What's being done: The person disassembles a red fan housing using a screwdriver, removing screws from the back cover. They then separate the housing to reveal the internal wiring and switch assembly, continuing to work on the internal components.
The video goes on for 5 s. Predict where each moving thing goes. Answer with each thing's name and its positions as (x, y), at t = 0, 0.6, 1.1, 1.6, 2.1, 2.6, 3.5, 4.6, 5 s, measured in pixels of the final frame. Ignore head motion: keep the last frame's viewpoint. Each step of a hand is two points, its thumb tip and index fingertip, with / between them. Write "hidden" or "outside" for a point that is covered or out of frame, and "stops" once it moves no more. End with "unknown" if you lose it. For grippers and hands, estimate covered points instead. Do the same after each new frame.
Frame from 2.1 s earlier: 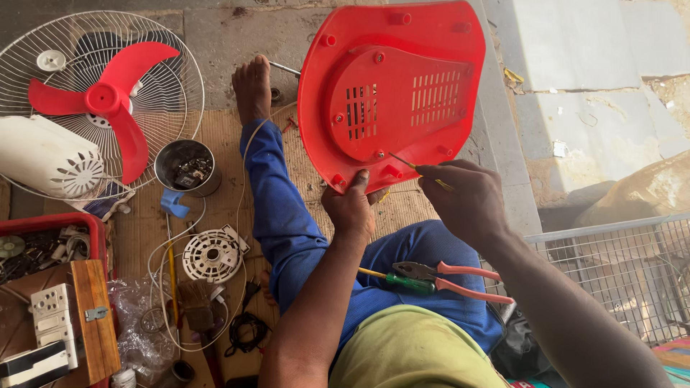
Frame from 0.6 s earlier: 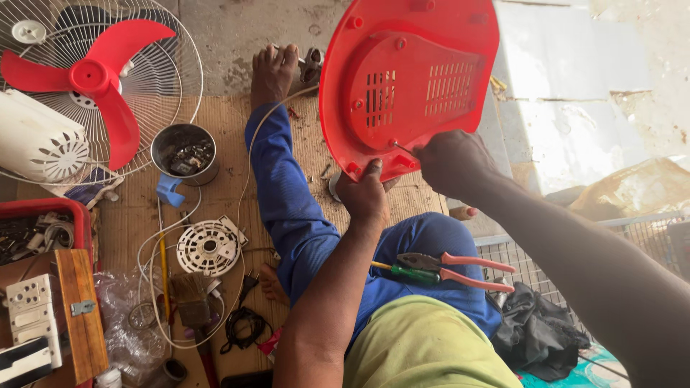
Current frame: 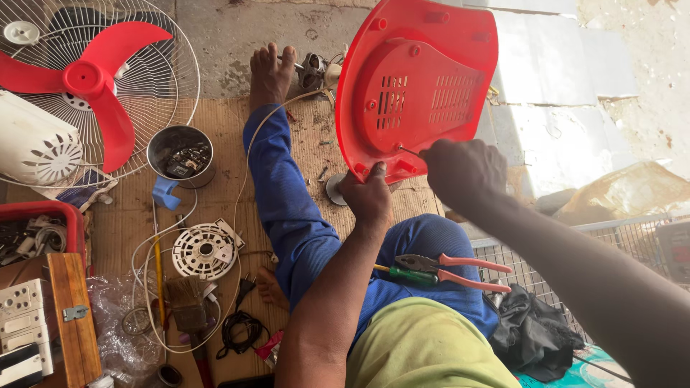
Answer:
red plastic fan base housing: (415, 91) (420, 92) (420, 87) (420, 91) (423, 94) (426, 95) (441, 94) (418, 125) (410, 87)
small yellow-handled screwdriver: (418, 155) (429, 161) (419, 152) (422, 156) (422, 154) (425, 158) (350, 205) (328, 187) (391, 222)
left hand: (381, 159)/(375, 149) (381, 160)/(375, 151) (380, 156)/(375, 147) (379, 159)/(375, 151) (381, 161)/(377, 152) (385, 162)/(383, 155) (398, 168)/(397, 170) (390, 179)/(386, 165) (361, 159)/(363, 157)
right hand: (430, 163)/(431, 162) (416, 170)/(423, 148) (428, 164)/(441, 167) (447, 182)/(440, 174) (457, 175)/(442, 163) (436, 173)/(443, 171) (334, 213)/(335, 212) (321, 195)/(328, 198) (388, 244)/(382, 243)

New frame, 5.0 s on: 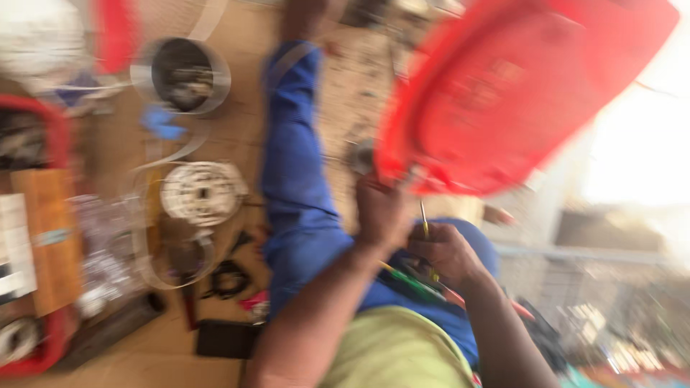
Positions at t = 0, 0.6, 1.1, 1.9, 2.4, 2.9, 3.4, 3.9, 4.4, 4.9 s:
red plastic fan base housing: (512, 92) (483, 88) (476, 81) (481, 82) (462, 70) (424, 22) (406, 18) (406, 34) (412, 38) (415, 37)
small yellow-handled screwdriver: (426, 226) (582, 167) (557, 134) (569, 154) (552, 145) (544, 130) (524, 146) (545, 174) (520, 155) (512, 148)
left hand: (421, 163)/(423, 160) (405, 165)/(406, 147) (408, 163)/(410, 143) (410, 162)/(413, 145) (390, 150)/(382, 130) (460, 146)/(442, 109) (429, 148)/(412, 111) (433, 154)/(410, 120) stops
right hand: (415, 250)/(409, 246) (542, 164)/(560, 158) (525, 144)/(544, 149) (538, 146)/(548, 142) (530, 140)/(522, 135) (517, 121)/(512, 103) (506, 131)/(500, 118) (546, 183)/(546, 164) (539, 175)/(527, 164) (532, 173)/(518, 160)

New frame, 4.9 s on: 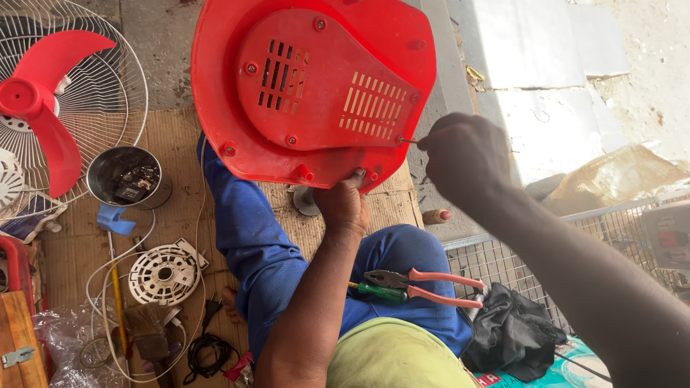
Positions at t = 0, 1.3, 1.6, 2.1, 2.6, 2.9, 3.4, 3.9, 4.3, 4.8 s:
red plastic fan base housing: (315, 83) (311, 83) (317, 83) (322, 73) (302, 56) (283, 48) (280, 63) (291, 79) (296, 79) (289, 85)
small yellow-handled screwdriver: (415, 142) (404, 144) (403, 148) (402, 151) (387, 140) (379, 140) (368, 151) (382, 157) (380, 154) (386, 150)
left hand: (360, 170)/(338, 151) (356, 170)/(337, 149) (357, 171)/(336, 150) (348, 169)/(328, 145) (326, 148)/(300, 123) (308, 149)/(282, 123) (299, 159)/(278, 137) (315, 164)/(295, 148) (322, 165)/(301, 150) (327, 169)/(311, 158)
right hand: (437, 156)/(423, 150) (408, 158)/(413, 136) (419, 152)/(414, 157) (424, 159)/(415, 163) (405, 148)/(395, 148) (399, 152)/(386, 143) (390, 161)/(374, 156) (385, 154)/(394, 168) (384, 154)/(395, 178) (391, 145)/(400, 171)

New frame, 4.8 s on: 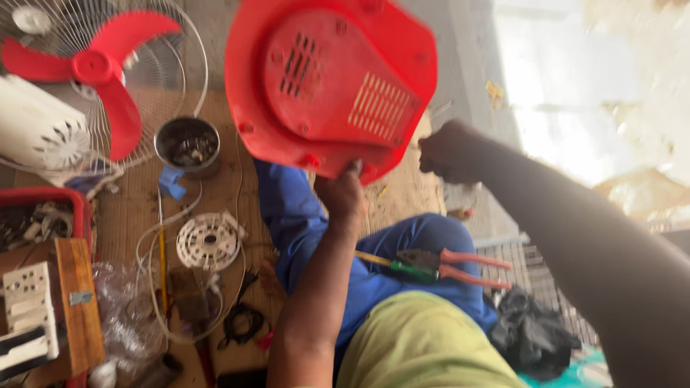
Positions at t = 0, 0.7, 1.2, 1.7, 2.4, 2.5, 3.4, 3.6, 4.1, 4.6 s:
red plastic fan base housing: (331, 80) (354, 90) (344, 93) (342, 81) (331, 94) (330, 91) (337, 82) (335, 90) (335, 82) (326, 93)
small yellow-handled screwdriver: (417, 147) (431, 153) (429, 161) (424, 147) (416, 154) (409, 146) (422, 147) (419, 147) (412, 148) (405, 148)
left hand: (359, 161)/(344, 151) (371, 165)/(358, 156) (364, 170)/(354, 162) (366, 160)/(352, 150) (362, 167)/(350, 158) (363, 165)/(352, 155) (367, 163)/(354, 154) (364, 159)/(347, 148) (364, 165)/(347, 152) (360, 169)/(348, 159)
right hand: (423, 143)/(429, 168) (433, 164)/(430, 148) (436, 168)/(418, 157) (432, 149)/(424, 144) (420, 163)/(419, 153) (424, 167)/(421, 163) (432, 166)/(426, 165) (424, 166)/(414, 157) (426, 162)/(426, 164) (418, 164)/(418, 171)

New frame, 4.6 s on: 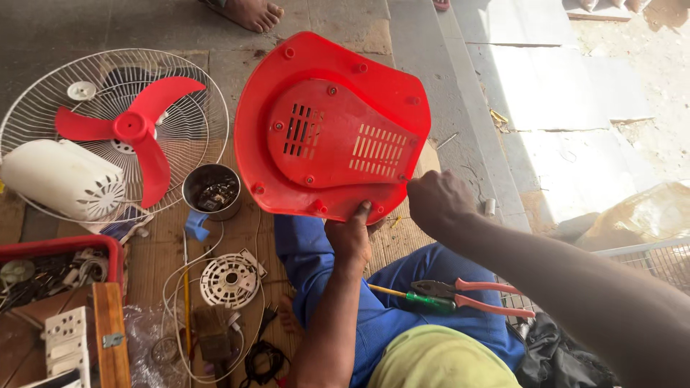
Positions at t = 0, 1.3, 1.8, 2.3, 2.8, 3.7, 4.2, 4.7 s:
red plastic fan base housing: (333, 131) (357, 143) (360, 135) (335, 136) (315, 141) (329, 136) (325, 140) (308, 148)
small yellow-handled screwdriver: (408, 180) hidden hidden (397, 257) (469, 147) (420, 147) (413, 135) (398, 128)
left hand: (366, 201)/(354, 191) (340, 206)/(328, 198) (342, 196)/(332, 188) (355, 200)/(345, 193) (352, 202)/(339, 197) (356, 205)/(347, 198) (357, 202)/(348, 195) (356, 204)/(341, 197)
right hand: (420, 195)/(421, 202) (335, 229)/(336, 215) (333, 234)/(334, 226) (381, 256)/(379, 256) (439, 161)/(439, 148) (413, 147)/(418, 144) (405, 138)/(412, 137) (393, 131)/(403, 134)

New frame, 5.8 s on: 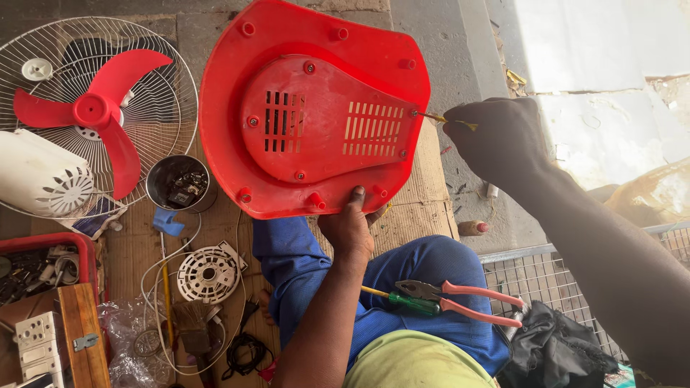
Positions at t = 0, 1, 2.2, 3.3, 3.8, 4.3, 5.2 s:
red plastic fan base housing: (315, 112) (329, 112) (335, 111) (332, 108) (334, 105) (324, 109) (321, 113)
small yellow-handled screwdriver: (445, 121) (441, 120) (445, 124) (438, 121) (433, 114) (437, 113) (432, 118)
left hand: (359, 188)/(340, 181) (364, 190)/(346, 182) (367, 189)/(347, 179) (364, 188)/(346, 177) (365, 186)/(355, 178) (360, 186)/(350, 179) (360, 188)/(348, 179)
right hand: (449, 128)/(449, 119) (444, 117)/(459, 142) (435, 139)/(440, 117) (440, 112)/(455, 139) (438, 118)/(471, 139) (451, 120)/(452, 119) (447, 120)/(433, 100)

